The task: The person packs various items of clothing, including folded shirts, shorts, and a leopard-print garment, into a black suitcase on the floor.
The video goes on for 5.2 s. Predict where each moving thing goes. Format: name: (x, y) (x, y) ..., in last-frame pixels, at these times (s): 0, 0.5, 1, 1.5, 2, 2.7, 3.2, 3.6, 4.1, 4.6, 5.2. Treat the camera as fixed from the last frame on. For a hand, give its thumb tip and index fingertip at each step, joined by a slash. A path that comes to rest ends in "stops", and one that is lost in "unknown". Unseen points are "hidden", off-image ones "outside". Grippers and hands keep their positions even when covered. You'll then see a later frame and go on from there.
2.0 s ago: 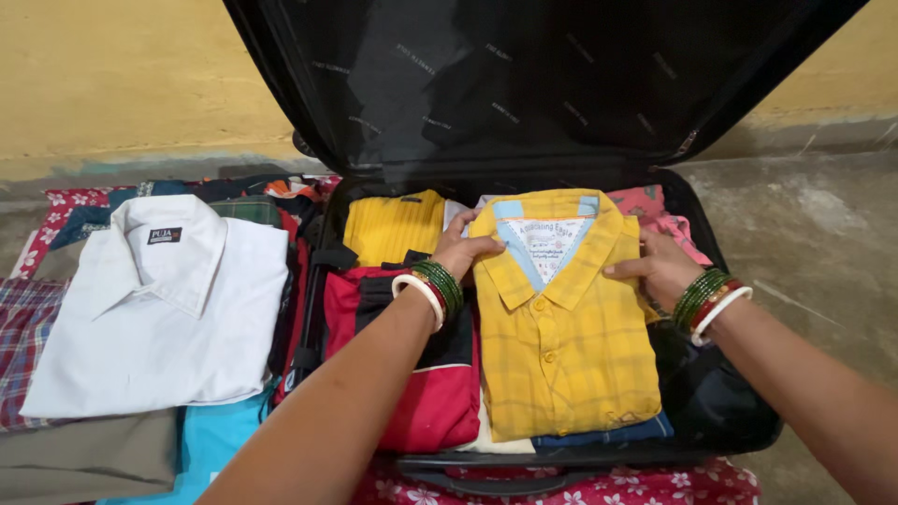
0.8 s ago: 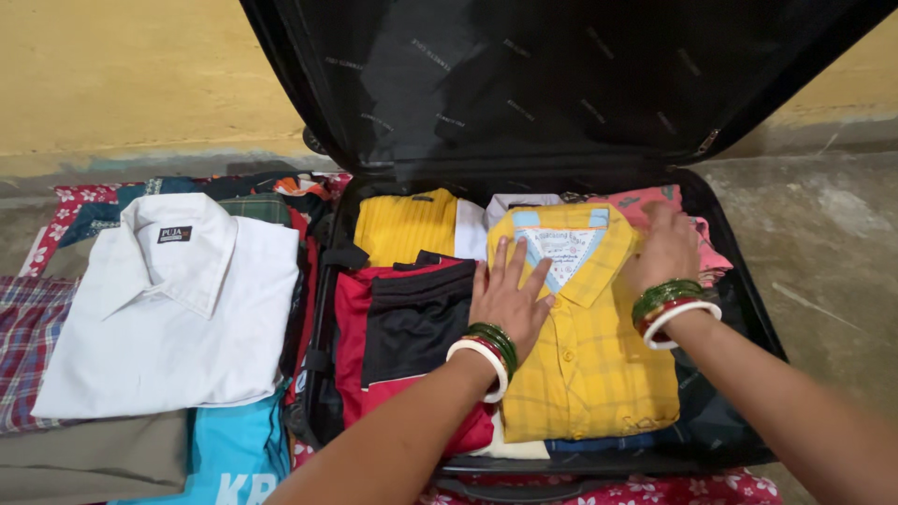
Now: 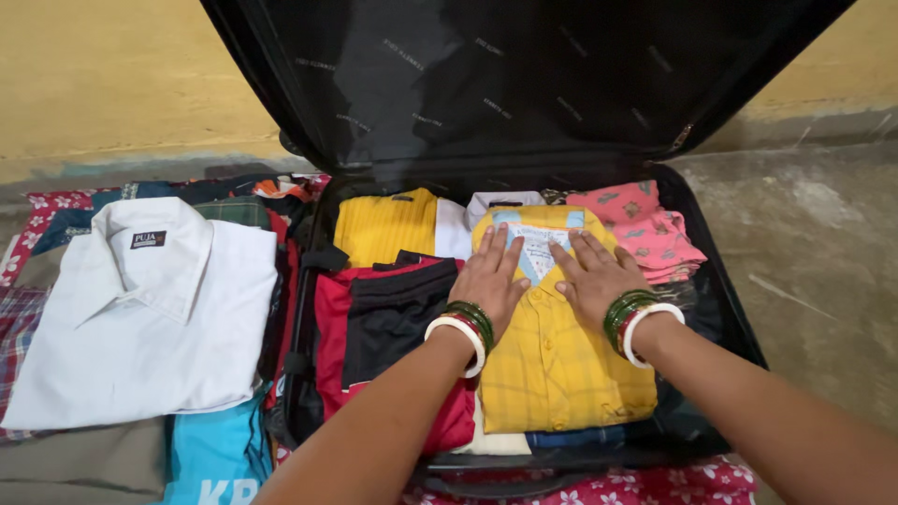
left hand: (528, 282)/(517, 234) (503, 297)/(477, 255) (515, 321)/(506, 303) (508, 317)/(489, 317) (510, 347)/(494, 342) (498, 258)/(475, 233) (500, 253)/(487, 197) (473, 264)/(484, 226) (551, 301)/(518, 250) (536, 310)/(509, 258) (518, 313)/(477, 277)
right hand: (560, 287)/(554, 243) (573, 292)/(557, 248) (603, 302)/(587, 265) (622, 330)/(633, 309) (640, 378)/(619, 359) (613, 286)/(610, 260) (602, 267)/(586, 212) (619, 285)/(601, 223) (569, 294)/(557, 248) (562, 311)/(546, 264) (569, 342)/(548, 265)

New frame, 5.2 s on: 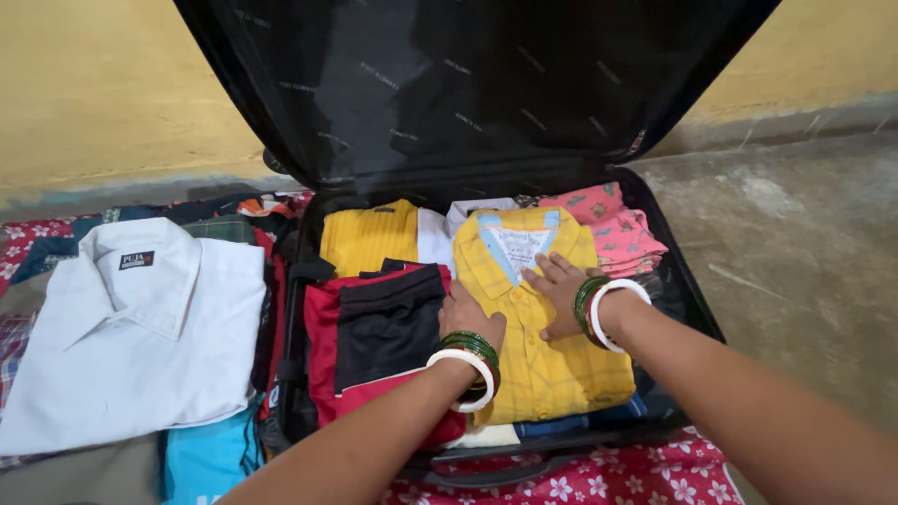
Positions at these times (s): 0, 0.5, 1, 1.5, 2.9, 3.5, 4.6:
yellow plaid collared shirt: (542, 316) (541, 319) (540, 320) (540, 319) (562, 244) (547, 235) (488, 310)
left hand: (497, 315)/(457, 283) (507, 375)/(483, 334) (503, 391)/(463, 337) (515, 359)/(506, 382) (492, 275)/(498, 279) (406, 231)/(459, 226) (415, 282)/(416, 262)
right hand: (547, 341)/(524, 268) (549, 345)/(525, 274) (546, 344)/(524, 274) (546, 347)/(525, 277) (575, 238)/(560, 215) (593, 172)/(567, 149) (553, 319)/(559, 273)

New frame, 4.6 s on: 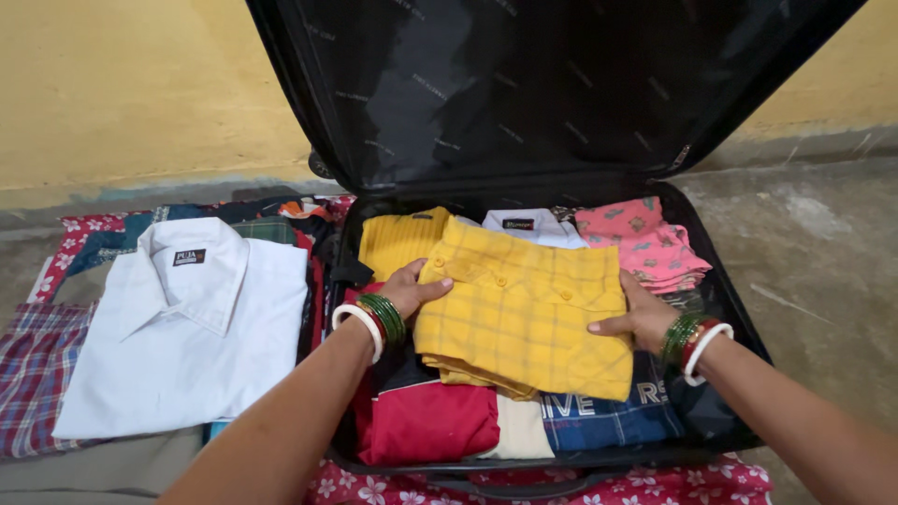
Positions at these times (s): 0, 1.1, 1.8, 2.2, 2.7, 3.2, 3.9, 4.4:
yellow plaid collared shirt: (523, 311) (523, 304) (519, 308) (550, 298) (546, 267) (627, 229) (583, 239) (207, 310)
left hand: (453, 280)/(453, 262) (438, 318)/(442, 281) (433, 313)/(429, 280) (466, 280)/(488, 279) (477, 252)/(483, 257) (510, 177)/(544, 194) (497, 246)/(512, 205) (274, 283)/(279, 217)
right hand: (590, 323)/(595, 276) (472, 365)/(459, 327) (463, 396)/(455, 327) (519, 323)/(511, 271) (550, 251)/(547, 202) (679, 161)/(673, 121) (654, 163)/(641, 92) (437, 207)/(428, 149)

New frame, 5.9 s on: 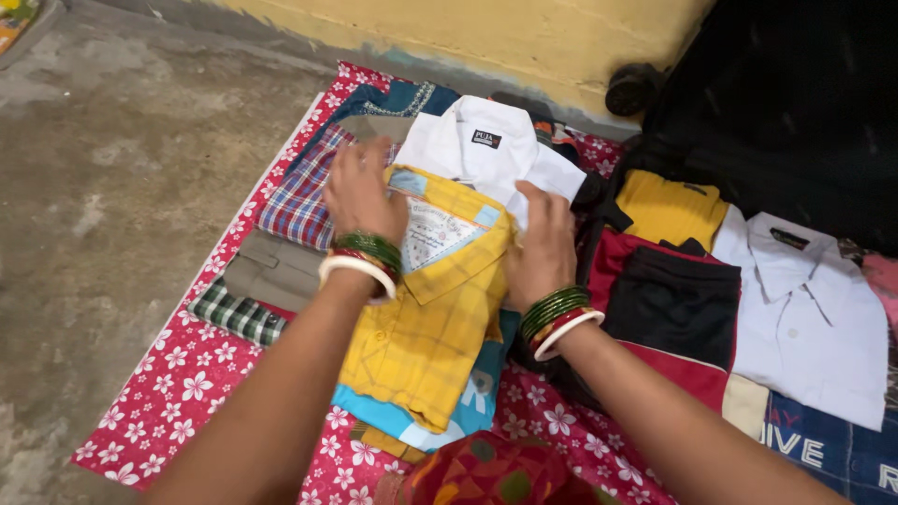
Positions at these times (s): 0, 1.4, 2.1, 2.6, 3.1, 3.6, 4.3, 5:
yellow plaid collared shirt: (428, 297) (461, 293) stops
red and black shorts: (666, 323) (666, 323) (654, 357) (648, 356) (646, 355) (658, 346) (862, 316) outside
left hand: (402, 199)/(393, 149) (694, 269)/(708, 243) (640, 297)/(619, 251) (650, 290)/(649, 267) (649, 316)/(641, 285) (668, 270)/(662, 254) (816, 305)/(836, 255) (691, 315)/(710, 287)
right hand: (514, 236)/(519, 179) (754, 301)/(726, 254) (693, 300)/(677, 288) (694, 273)/(680, 280) (683, 336)/(677, 304) (704, 334)/(693, 323) (878, 274)/(843, 250) outside

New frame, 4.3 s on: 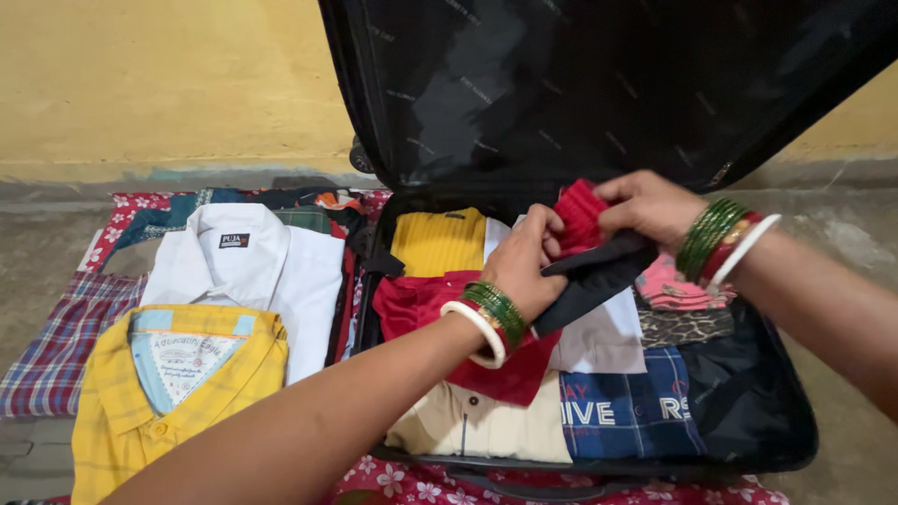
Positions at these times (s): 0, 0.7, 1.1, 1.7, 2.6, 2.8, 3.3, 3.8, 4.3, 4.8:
red and black shorts: (540, 288) (609, 169) (600, 221) (595, 298) (597, 268) (584, 339) (578, 344) (562, 333) stops
left hand: (558, 276)/(553, 231) (490, 315)/(498, 284) (440, 276)/(454, 246) (486, 424)/(504, 364) (440, 321)/(460, 292) (461, 448)/(482, 422) (480, 460)/(457, 429) (450, 333)/(444, 338) (440, 270)/(438, 239) (489, 314)/(488, 266)
right hand: (600, 232)/(576, 220) (732, 106)/(678, 66) (758, 141)/(746, 129) (755, 246)/(745, 235) (766, 244)/(762, 238) (758, 341)/(756, 328) (745, 349)/(744, 333) (721, 302)/(719, 287) (707, 271)/(710, 250) (669, 292)/(680, 234)

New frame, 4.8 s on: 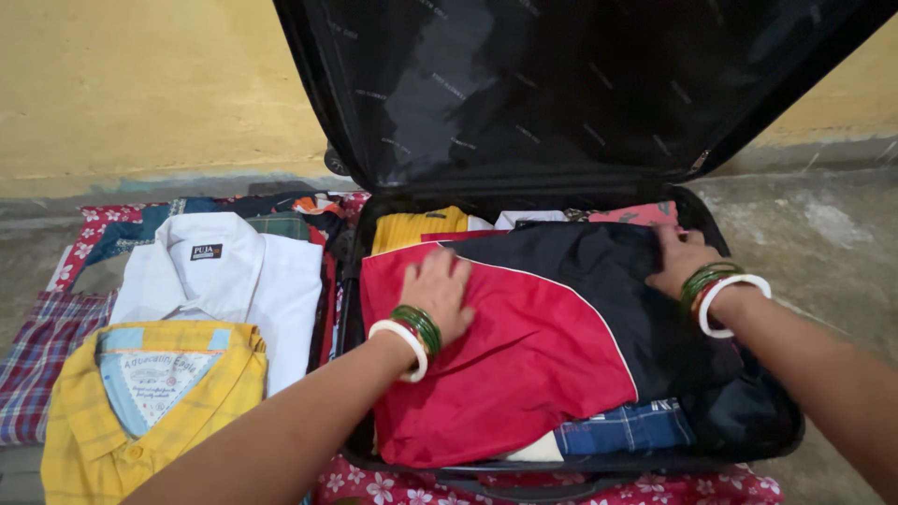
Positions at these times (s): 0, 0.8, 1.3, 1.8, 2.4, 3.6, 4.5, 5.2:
red and black shorts: (547, 337) (562, 325) (561, 326) (553, 328) (560, 327) (578, 340) (548, 303) (539, 296)
left hand: (470, 315)/(468, 266) (540, 341)/(541, 330) (501, 277)/(481, 247) (503, 277)/(498, 263) (560, 292)/(555, 289) (433, 334)/(410, 320) (533, 352)/(513, 304) (541, 318)/(531, 301)
right hand: (652, 284)/(660, 225) (600, 373)/(578, 345) (610, 278)/(616, 245) (616, 276)/(614, 217) (580, 273)/(562, 247) (756, 319)/(719, 277) (660, 330)/(652, 301) (600, 359)/(584, 339)

